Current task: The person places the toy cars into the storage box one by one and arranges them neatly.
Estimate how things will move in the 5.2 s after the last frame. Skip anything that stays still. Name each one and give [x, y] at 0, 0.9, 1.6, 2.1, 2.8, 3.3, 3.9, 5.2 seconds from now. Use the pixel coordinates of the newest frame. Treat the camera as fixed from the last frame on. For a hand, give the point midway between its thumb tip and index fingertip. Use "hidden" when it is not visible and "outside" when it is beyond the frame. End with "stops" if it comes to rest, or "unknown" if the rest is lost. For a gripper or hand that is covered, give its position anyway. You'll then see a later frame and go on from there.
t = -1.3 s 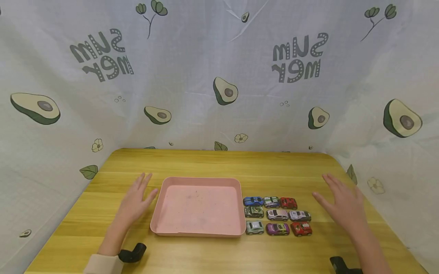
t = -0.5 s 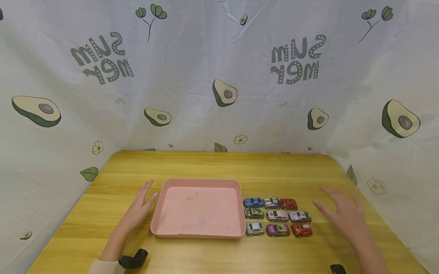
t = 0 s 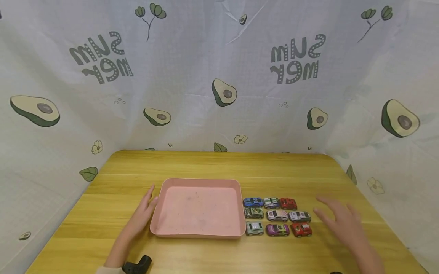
red toy car with white markings: [301, 229] [301, 229] [301, 229] [301, 230] [303, 228] [309, 221] [314, 218] [287, 199]
left hand: [162, 192] [167, 193] [170, 196] [171, 197] unknown
right hand: [325, 204] [310, 223] [310, 232] [311, 232] [311, 231] [319, 223] [321, 218] [295, 199]

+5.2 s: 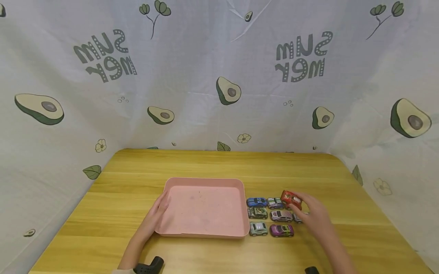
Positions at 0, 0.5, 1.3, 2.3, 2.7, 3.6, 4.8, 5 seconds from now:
red toy car with white markings: [292, 199] [280, 196] [256, 197] [220, 203] [205, 209] [189, 221] stops
right hand: [299, 200] [286, 196] [263, 198] [228, 206] [212, 211] [193, 224] [201, 219] [204, 217]

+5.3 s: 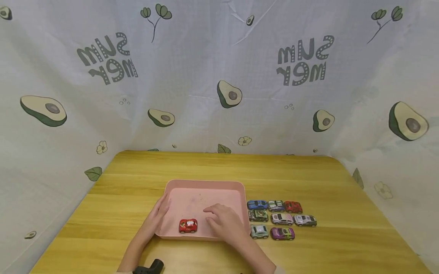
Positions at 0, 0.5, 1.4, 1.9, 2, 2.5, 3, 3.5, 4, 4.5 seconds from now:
right hand: [213, 216] [225, 213] [250, 213] [264, 212] [267, 211] [289, 208] [308, 207] [314, 213] [315, 217] [313, 221]

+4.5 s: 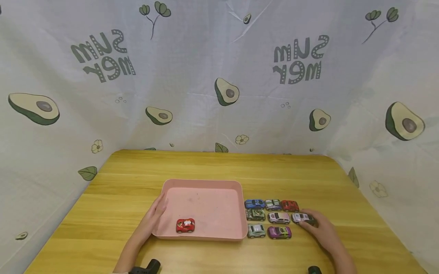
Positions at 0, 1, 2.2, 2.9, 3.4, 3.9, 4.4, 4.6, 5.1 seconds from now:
white and green toy car: [303, 218] [306, 213] [304, 207] [298, 205] [289, 206] [278, 204] [262, 200] [254, 200] [228, 200]
right hand: [309, 219] [312, 213] [312, 208] [307, 206] [297, 206] [287, 207] [270, 203] [260, 202] [235, 202]

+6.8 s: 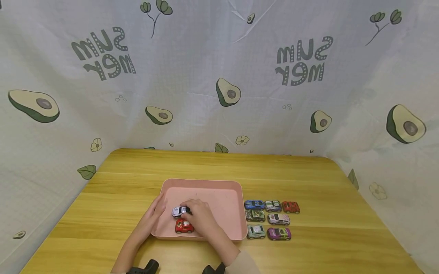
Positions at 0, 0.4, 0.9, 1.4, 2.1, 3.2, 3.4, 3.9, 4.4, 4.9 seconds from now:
right hand: [188, 212] [193, 213] [196, 210] [203, 206] [218, 204] [248, 202] [254, 201] [272, 200] [293, 199] [299, 204]

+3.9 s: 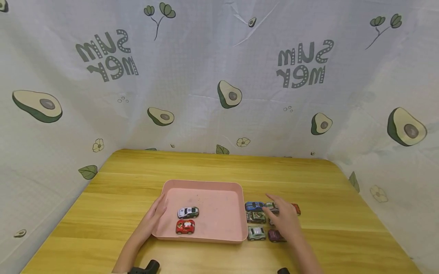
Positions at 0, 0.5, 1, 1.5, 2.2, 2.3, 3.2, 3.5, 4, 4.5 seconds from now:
right hand: [273, 202] [294, 200] [300, 206] [300, 208] [300, 208] [301, 209] [300, 211] [300, 209] stops

